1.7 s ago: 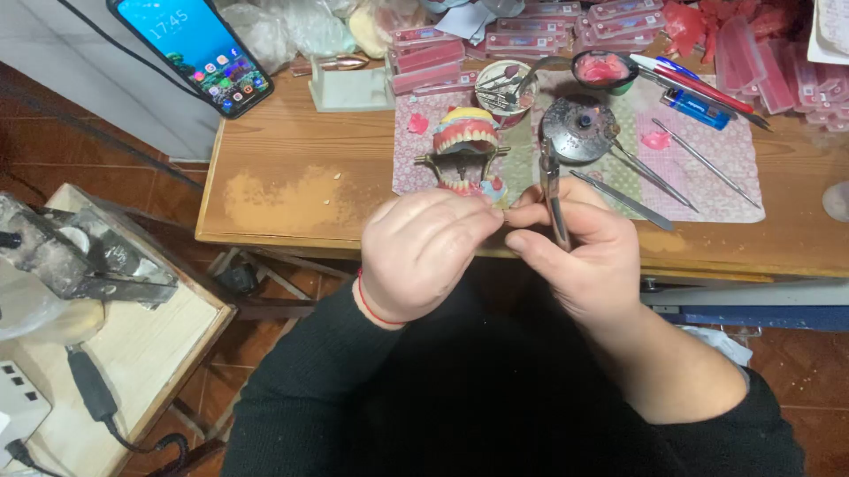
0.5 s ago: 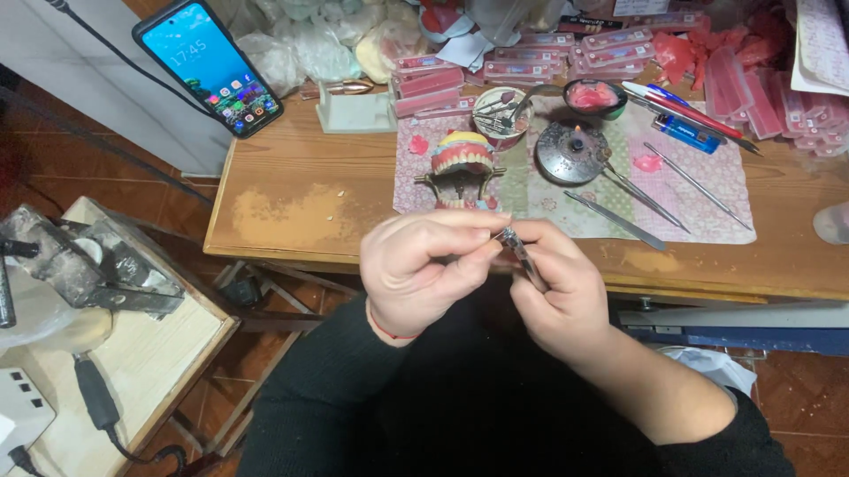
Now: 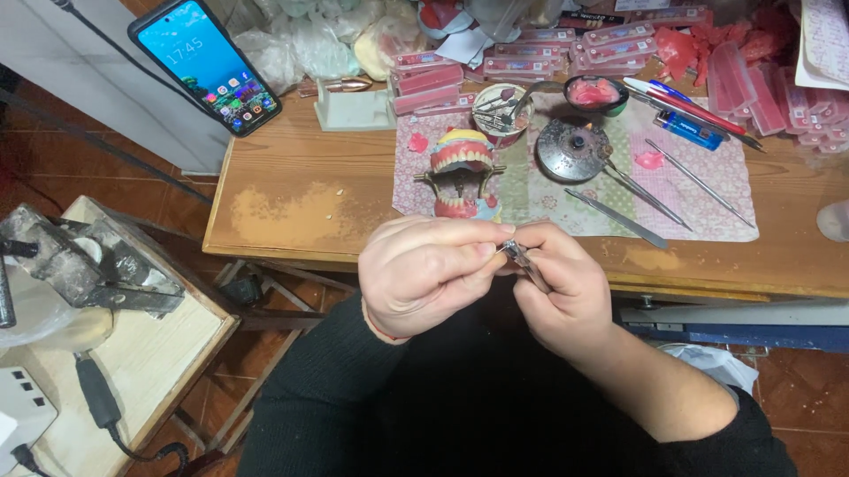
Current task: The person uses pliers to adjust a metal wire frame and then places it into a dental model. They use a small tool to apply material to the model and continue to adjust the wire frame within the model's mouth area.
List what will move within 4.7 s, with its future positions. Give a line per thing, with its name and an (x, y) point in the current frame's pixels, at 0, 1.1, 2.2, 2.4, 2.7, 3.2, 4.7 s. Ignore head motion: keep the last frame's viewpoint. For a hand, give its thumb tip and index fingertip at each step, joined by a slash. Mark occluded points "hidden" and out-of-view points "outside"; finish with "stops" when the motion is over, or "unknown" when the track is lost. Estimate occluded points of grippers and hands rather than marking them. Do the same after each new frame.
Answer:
metal cutting pliers: (527, 265) (544, 272) (551, 287) (548, 294) (548, 299) (562, 237) (537, 279)
small metal wire piece: (500, 248) (520, 263) hidden hidden hidden (522, 264) (518, 280)
left hand: (501, 262)/(482, 249) (509, 270)/(507, 249) (531, 296)/(524, 283) (526, 298)/(520, 287) (526, 299)/(521, 291) (513, 279)/(506, 261) (511, 289)/(501, 277)
right hand: (524, 277)/(497, 263) (538, 263)/(519, 259) (519, 276)/(526, 278) (523, 281)/(523, 293) (523, 287)/(523, 303) (528, 268)/(517, 250) (514, 280)/(505, 266)

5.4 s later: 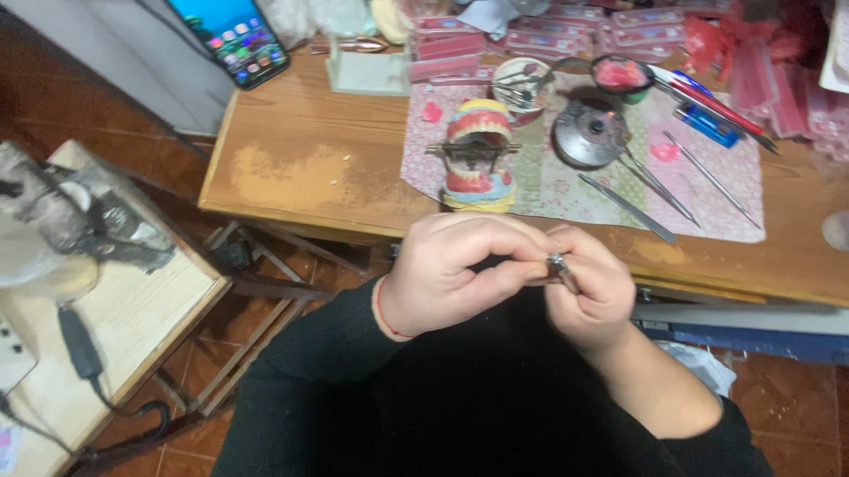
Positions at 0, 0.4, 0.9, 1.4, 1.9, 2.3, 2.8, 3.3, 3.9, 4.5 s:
metal cutting pliers: (562, 270) (559, 251) (551, 220) (551, 218) (593, 215) (617, 208) (560, 251) (564, 263) (566, 270) (554, 261)
left hand: (538, 270)/(532, 256) (521, 257)/(503, 244) (497, 209)/(494, 224) (491, 221)/(491, 225) (512, 241)/(502, 230) (531, 253)/(519, 242) (529, 259)/(526, 246) (535, 267)/(532, 254) (546, 274)/(541, 251) (526, 259)/(526, 246)
right hand: (549, 265)/(538, 268) (570, 257)/(565, 260) (574, 226)/(579, 228) (561, 212)/(564, 213) (535, 245)/(544, 226) (554, 248)/(556, 240) (551, 259)/(531, 238) (544, 261)/(538, 253) (553, 261)/(548, 267) (556, 260)/(552, 258)

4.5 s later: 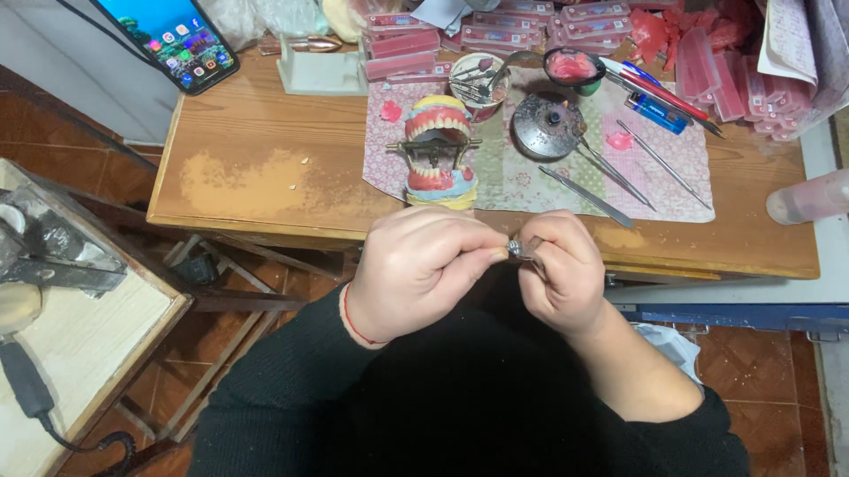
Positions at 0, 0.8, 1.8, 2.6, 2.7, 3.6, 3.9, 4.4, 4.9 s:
metal cutting pliers: (523, 253) (532, 261) (561, 273) (538, 266) (536, 265) (420, 286) (403, 282) (386, 273) (365, 258)
small metal wire piece: hidden hidden hidden hidden hidden hidden (386, 320) (365, 310) (342, 309)
left hand: (494, 252)/(492, 240) (502, 275)/(496, 265) (510, 271)/(504, 258) (463, 307)/(468, 297) (438, 316)/(439, 301) (367, 348)/(357, 347) (377, 330)/(375, 323) (354, 318)/(348, 314) (339, 320)/(328, 313)
right hand: (524, 252)/(520, 250) (508, 255)/(514, 249) (535, 254)/(542, 260) (518, 273)/(509, 268) (513, 279)/(511, 247) (426, 331)/(425, 326) (397, 327)/(397, 319) (380, 310)/(378, 293) (371, 303)/(366, 299)

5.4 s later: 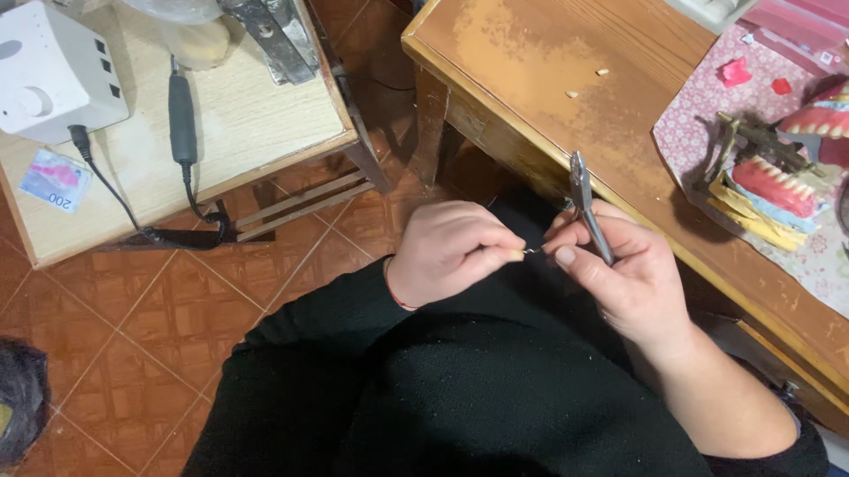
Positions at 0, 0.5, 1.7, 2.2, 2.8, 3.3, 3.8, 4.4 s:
metal cutting pliers: (588, 211) (570, 203) (557, 230) (531, 244) (529, 252) (532, 266) (529, 275) (539, 303)
small metal wire piece: (531, 250) (524, 243) hidden (498, 229) (496, 238) (498, 249) (494, 257) (509, 288)
left hand: (515, 256)/(512, 247) (508, 242)/(503, 233) (505, 220)/(501, 224) (492, 237)/(478, 233) (489, 245)/(473, 239) (496, 264)/(493, 256) (490, 262)/(488, 255) (502, 290)/(500, 285)
right hand: (560, 256)/(554, 255) (544, 253)/(537, 242) (533, 251)/(541, 235) (554, 273)/(526, 249) (549, 272)/(530, 267) (547, 285)/(538, 289) (545, 289)/(536, 294) (539, 332)/(559, 344)

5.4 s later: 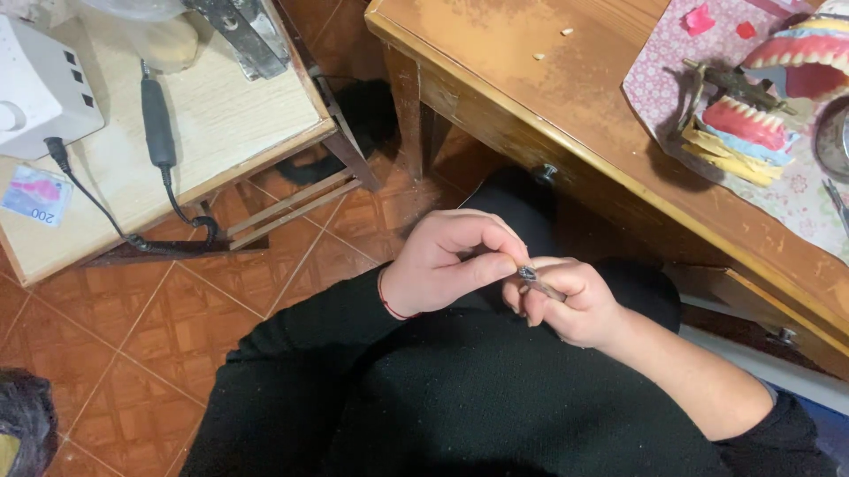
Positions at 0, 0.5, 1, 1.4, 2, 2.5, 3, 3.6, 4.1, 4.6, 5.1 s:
metal cutting pliers: (537, 282) (539, 293) (554, 301) (561, 289) (603, 267) (625, 281) (635, 283) (632, 290) (619, 254) outside outside
small metal wire piece: (519, 269) (526, 281) hidden hidden hidden hidden hidden hidden hidden hidden (680, 250)
left hand: (510, 261)/(517, 262) (520, 274)/(522, 275) (538, 293)/(543, 283) (539, 284)/(536, 273) (592, 285)/(605, 275) (611, 300)/(624, 286) (613, 302)/(627, 291) (620, 306)/(626, 291) (620, 256)/(629, 250) (623, 224)/(610, 231) (668, 248)/(672, 249)
right hand: (524, 301)/(539, 323) (526, 314)/(555, 327) (555, 323)/(578, 336) (560, 312)/(565, 330) (568, 270)/(564, 241) (561, 277)/(578, 238) (556, 284)/(586, 240) (565, 281)/(593, 260) (617, 276)/(615, 255) outside outside

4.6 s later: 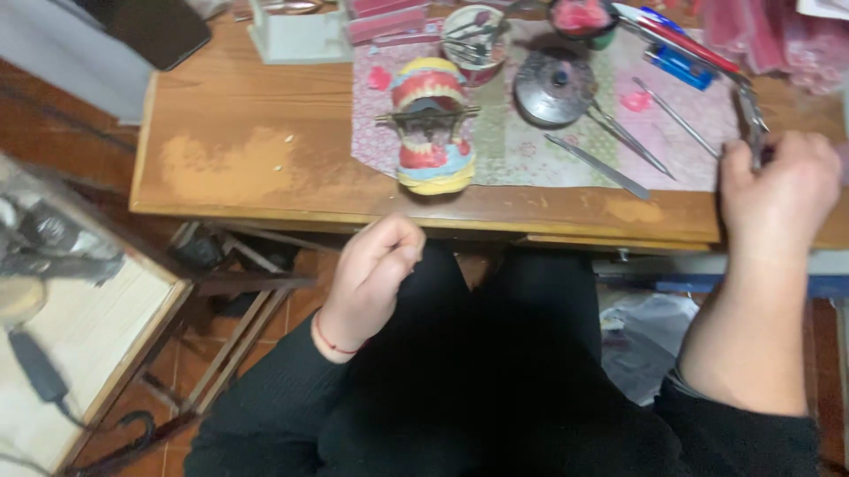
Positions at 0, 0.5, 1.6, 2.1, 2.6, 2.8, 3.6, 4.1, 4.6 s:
small metal wire piece: hidden (467, 244) (477, 133) (469, 145) (377, 157) (366, 153) (416, 160) stops
translucent squeeze bottle with nozzle: outside outside outside outside outside outside (527, 195) stops
left hand: (409, 250)/(408, 258) (456, 248)/(462, 246) (469, 148)/(462, 129) (444, 156)/(442, 139) (365, 156)/(357, 155) (366, 156)/(354, 160) (406, 158)/(397, 151) (411, 163)/(402, 154) (414, 165)/(405, 155)
right hand: (742, 163)/(759, 170) (708, 184)/(714, 188) (491, 125)/(493, 125) (497, 144)/(486, 137) (711, 148)/(734, 161) outside (504, 231)/(528, 171) (501, 218)/(534, 165) (504, 217)/(535, 169)

